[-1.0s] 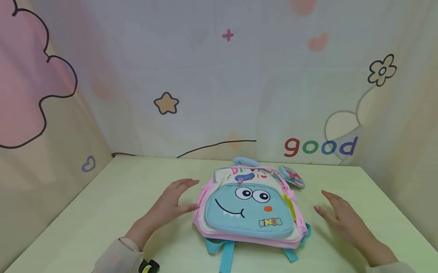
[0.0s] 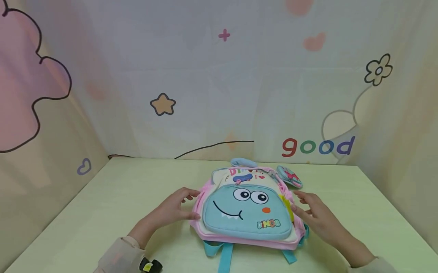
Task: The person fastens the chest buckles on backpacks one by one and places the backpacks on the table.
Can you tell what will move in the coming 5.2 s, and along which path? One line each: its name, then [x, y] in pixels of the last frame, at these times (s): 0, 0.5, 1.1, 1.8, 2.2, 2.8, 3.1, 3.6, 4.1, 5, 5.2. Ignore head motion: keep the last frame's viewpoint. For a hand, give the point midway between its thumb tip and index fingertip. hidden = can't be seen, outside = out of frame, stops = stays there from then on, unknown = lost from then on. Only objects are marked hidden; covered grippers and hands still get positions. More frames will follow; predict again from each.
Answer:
pink and teal dinosaur backpack: [248, 207] [248, 207] [248, 208] [243, 204] [236, 202] [231, 196] [230, 195] [226, 193] [222, 191] stops
left hand: [205, 200] [204, 202] [206, 203] [203, 187] [199, 179] [202, 165] [205, 159] [211, 153] [215, 147] [227, 145] [230, 146]
right hand: [288, 195] [280, 201] [275, 204] [273, 204] [267, 203] [261, 202] [258, 202] [250, 204] [244, 203] [238, 204] [240, 206]

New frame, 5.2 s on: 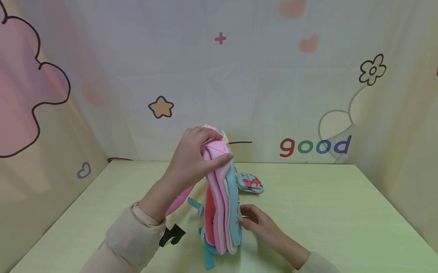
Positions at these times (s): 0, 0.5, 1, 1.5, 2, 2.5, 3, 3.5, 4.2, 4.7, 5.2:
pink and teal dinosaur backpack: [220, 191] [224, 193] [230, 193] [231, 193] [232, 191] [235, 190] [238, 190] [242, 189] [244, 189] stops
left hand: [228, 148] [231, 145] [240, 144] [241, 143] [235, 140] [220, 146] [210, 162] [207, 178] [217, 192] [229, 202] [236, 207]
right hand: [239, 206] [250, 197] [258, 155] [239, 140] [238, 143] [244, 143] [247, 144] [251, 144] stops

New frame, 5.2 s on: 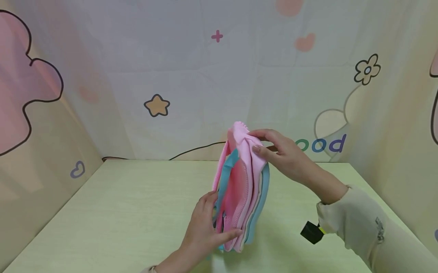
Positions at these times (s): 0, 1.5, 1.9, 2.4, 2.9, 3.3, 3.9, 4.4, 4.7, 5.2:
pink and teal dinosaur backpack: [242, 188] [259, 191] [262, 194] [263, 198] [260, 203] [253, 206] [245, 215] stops
left hand: [233, 205] [237, 207] [237, 209] [240, 213] [241, 217] [238, 221] [237, 220] [233, 213] [228, 207] [221, 201]
right hand: [251, 142] [285, 155] [291, 161] [297, 171] [296, 185] [294, 195] [287, 218] [287, 217] [284, 210] [262, 200]

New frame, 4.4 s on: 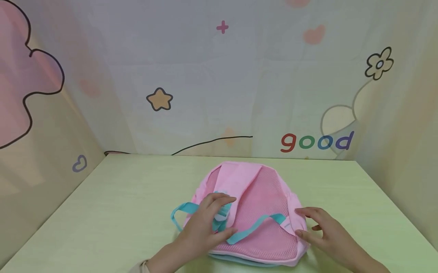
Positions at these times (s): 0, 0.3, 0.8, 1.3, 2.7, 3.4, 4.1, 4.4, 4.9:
left hand: [238, 210] [232, 204] [225, 198] [224, 204] [224, 207] [233, 207] [229, 210] [230, 209] [232, 205]
right hand: [292, 215] [289, 208] [267, 198] [248, 198] [240, 196] [244, 202] [245, 213] stops

